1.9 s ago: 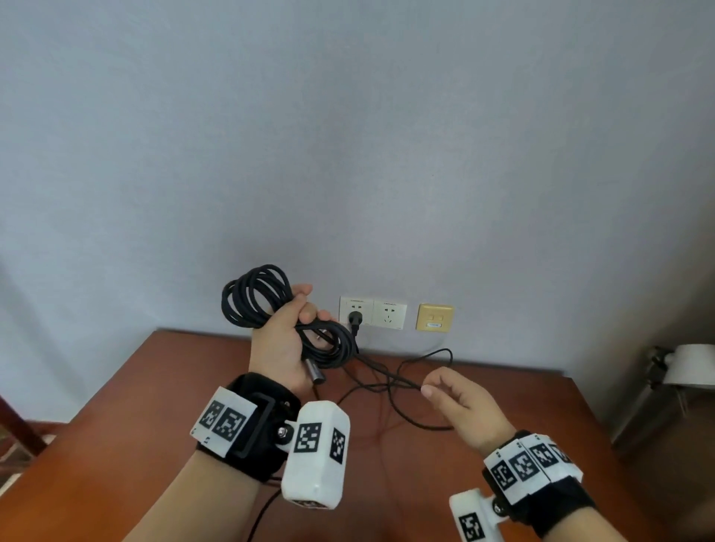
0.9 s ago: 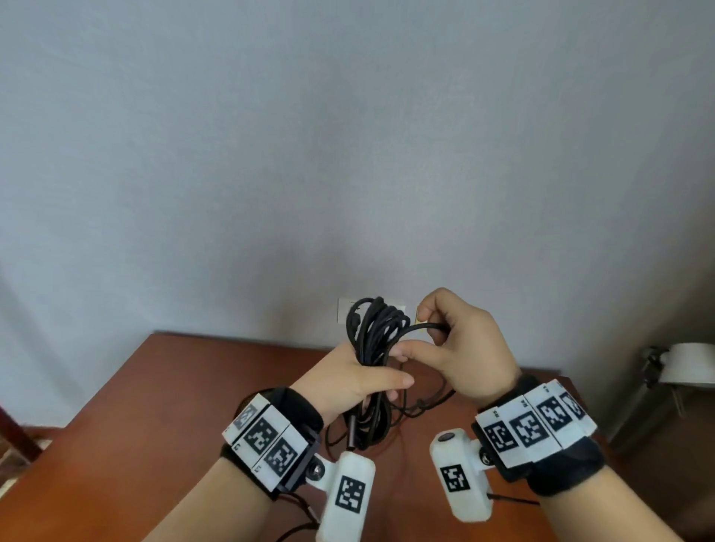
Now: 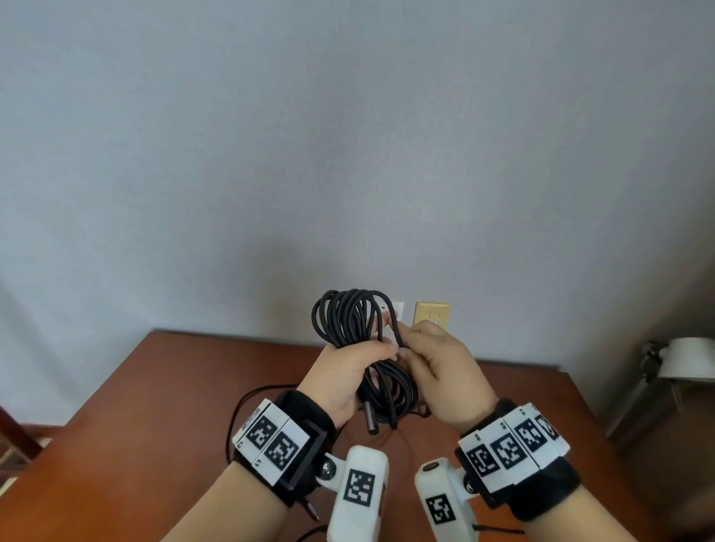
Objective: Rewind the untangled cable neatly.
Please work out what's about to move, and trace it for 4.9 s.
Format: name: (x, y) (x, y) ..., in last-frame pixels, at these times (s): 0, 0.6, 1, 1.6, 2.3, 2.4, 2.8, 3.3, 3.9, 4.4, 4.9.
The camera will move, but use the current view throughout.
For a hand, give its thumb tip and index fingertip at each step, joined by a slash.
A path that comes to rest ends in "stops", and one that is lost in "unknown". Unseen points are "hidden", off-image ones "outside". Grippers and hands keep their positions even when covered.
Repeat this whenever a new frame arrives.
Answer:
long black cable: (369, 355) (366, 353) (321, 326) (327, 325) (370, 358) (360, 350) (358, 346) (366, 348) (358, 344) (317, 313) (332, 320)
left hand: (397, 348)/(403, 336) (397, 321)/(407, 321) (335, 298)/(335, 311) (346, 305)/(351, 304) (406, 357)/(398, 361) (393, 351)/(389, 344) (385, 327)/(390, 315) (392, 329)/(400, 314) (387, 319)/(396, 317) (332, 285)/(337, 299) (351, 296)/(351, 310)
right hand: (403, 348)/(379, 334) (404, 356)/(386, 348) (414, 378)/(413, 394) (424, 375)/(407, 373) (401, 339)/(421, 315) (406, 334)/(424, 318) (421, 318)/(397, 307) (411, 347)/(374, 327) (403, 342)/(385, 341) (418, 366)/(421, 387) (423, 353)/(410, 349)

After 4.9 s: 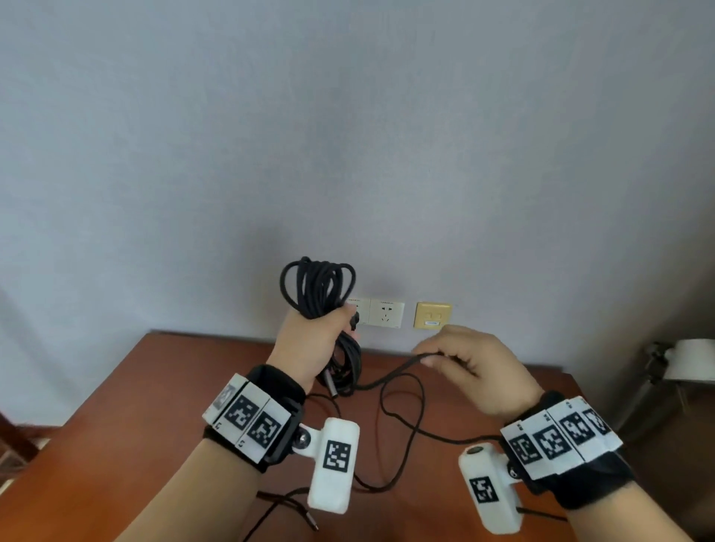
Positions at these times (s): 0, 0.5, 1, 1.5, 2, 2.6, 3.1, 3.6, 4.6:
long black cable: (330, 325) (372, 362) (347, 342) (364, 350) (368, 356) (318, 329) (327, 342) (372, 384) (361, 371)
left hand: (350, 300)/(349, 314) (408, 360)/(414, 359) (367, 317)/(368, 331) (387, 327)/(385, 335) (392, 334)/(403, 319) (332, 297)/(332, 312) (354, 319)/(351, 336) (407, 376)/(411, 377) (391, 363)/(407, 334)
right hand: (425, 359)/(410, 355) (391, 342)/(425, 332) (452, 327)/(437, 296) (416, 342)/(402, 331) (400, 365)/(380, 368) (426, 374)/(436, 393) (426, 362)/(419, 362) (387, 349)/(393, 350) (392, 371)/(380, 380)

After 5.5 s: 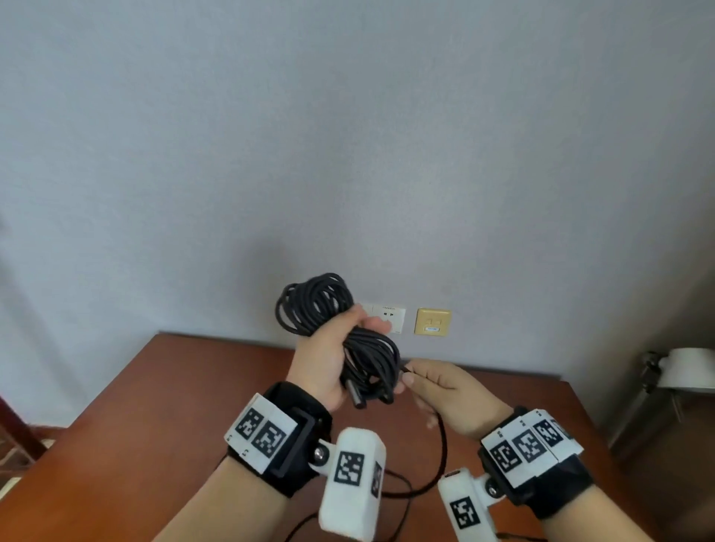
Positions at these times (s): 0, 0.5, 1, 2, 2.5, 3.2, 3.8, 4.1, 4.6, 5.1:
long black cable: (343, 336) (324, 336) (347, 349) (378, 371) (366, 350) (369, 355) (378, 354) (369, 344) (327, 309) (357, 331)
left hand: (369, 308)/(383, 325) (345, 310)/(350, 323) (375, 329)/(375, 344) (407, 352)/(412, 336) (392, 321)/(398, 315) (399, 338)/(409, 329) (403, 331)/(413, 335) (394, 318)/(409, 324) (346, 284)/(344, 298) (390, 312)/(388, 316)
right hand: (402, 372)/(399, 395) (446, 338)/(442, 338) (428, 355)/(415, 356) (433, 335)/(409, 301) (406, 330)/(406, 323) (435, 311)/(426, 316) (404, 349)/(391, 362) (401, 351)/(386, 357) (422, 345)/(439, 363) (427, 324)/(413, 323)

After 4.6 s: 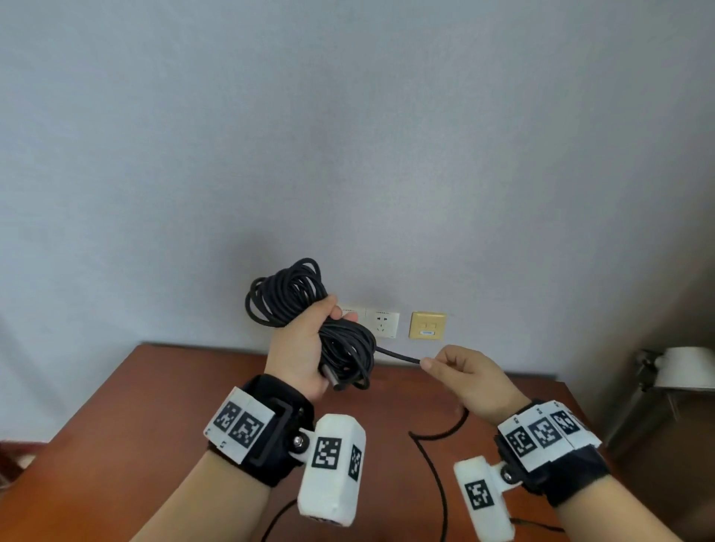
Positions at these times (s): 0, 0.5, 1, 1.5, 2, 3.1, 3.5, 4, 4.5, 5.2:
long black cable: (317, 324) (350, 348) (355, 343) (359, 357) (368, 368) (356, 353) (314, 331) (375, 383) (353, 367) (332, 336)
left hand: (337, 297)/(335, 313) (386, 327)/(383, 330) (388, 320)/(392, 330) (397, 334)/(394, 333) (405, 347)/(411, 345) (375, 324)/(380, 318) (335, 302)/(333, 319) (408, 355)/(410, 359) (389, 349)/(386, 343) (360, 309)/(366, 321)
right hand: (420, 359)/(438, 377) (425, 339)/(411, 338) (412, 353)/(410, 353) (450, 326)/(427, 318) (466, 317)/(441, 317) (414, 364)/(421, 361) (456, 362)/(465, 381) (417, 356)/(406, 352) (451, 336)/(437, 344) (429, 353)/(410, 333)

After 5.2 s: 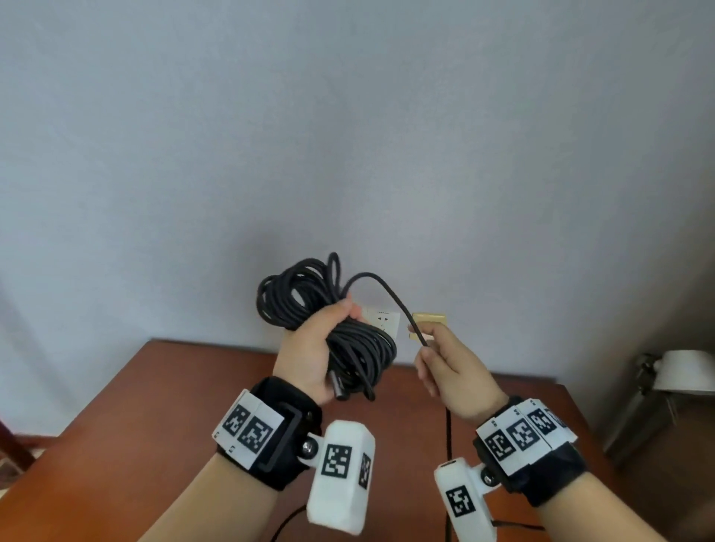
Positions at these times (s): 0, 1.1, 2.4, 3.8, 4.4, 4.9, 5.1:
long black cable: (331, 327) (329, 344) (393, 392) (381, 374) (388, 423) (382, 388) (366, 375)
left hand: (355, 302)/(361, 312) (356, 329)/(353, 325) (390, 422)/(385, 400) (378, 404)/(380, 356) (366, 429)/(368, 418) (399, 411)/(409, 377) (396, 384)/(409, 356)
right hand: (422, 346)/(404, 327) (427, 357)/(427, 366) (382, 340)/(398, 338) (396, 402)/(381, 397) (378, 403)/(386, 399) (405, 351)/(387, 345) (403, 350)/(385, 351)

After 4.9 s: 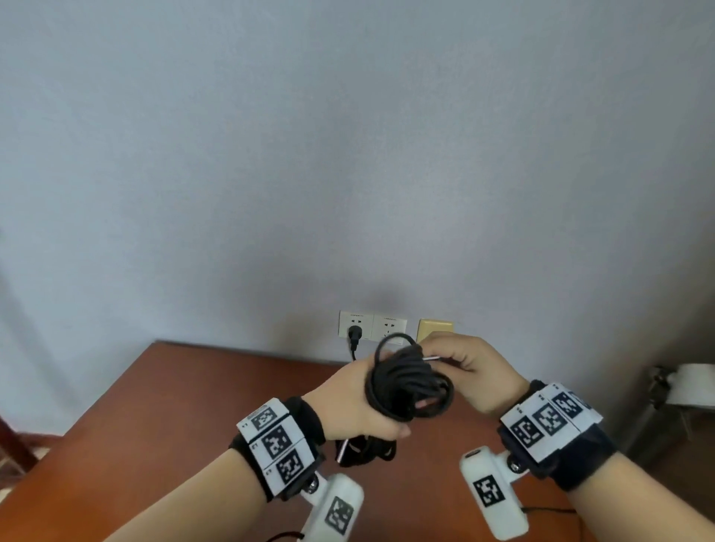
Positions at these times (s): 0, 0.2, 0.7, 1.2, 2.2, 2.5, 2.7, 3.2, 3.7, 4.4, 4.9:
long black cable: (393, 402) (377, 388) (392, 375) (389, 367) (373, 365) (373, 370) (377, 367) (381, 376) (387, 382) (395, 368) (397, 359)
left hand: (411, 427)/(422, 392) (409, 399)/(421, 369) (422, 369)/(406, 333) (376, 342)/(388, 353) (384, 351)/(391, 352) (391, 349)/(404, 349) (394, 348)/(401, 338) (403, 354)/(391, 333) (392, 365)/(399, 354) (389, 341)/(395, 324) (394, 348)/(397, 323)
right hand: (418, 364)/(399, 357) (415, 363)/(397, 364) (415, 346)/(399, 346) (400, 348)/(410, 362) (392, 369)/(387, 359) (404, 350)/(400, 346) (403, 339)/(410, 344) (401, 358)/(393, 362) (395, 357)/(427, 338) (395, 340)/(393, 335) (398, 340)/(405, 341)

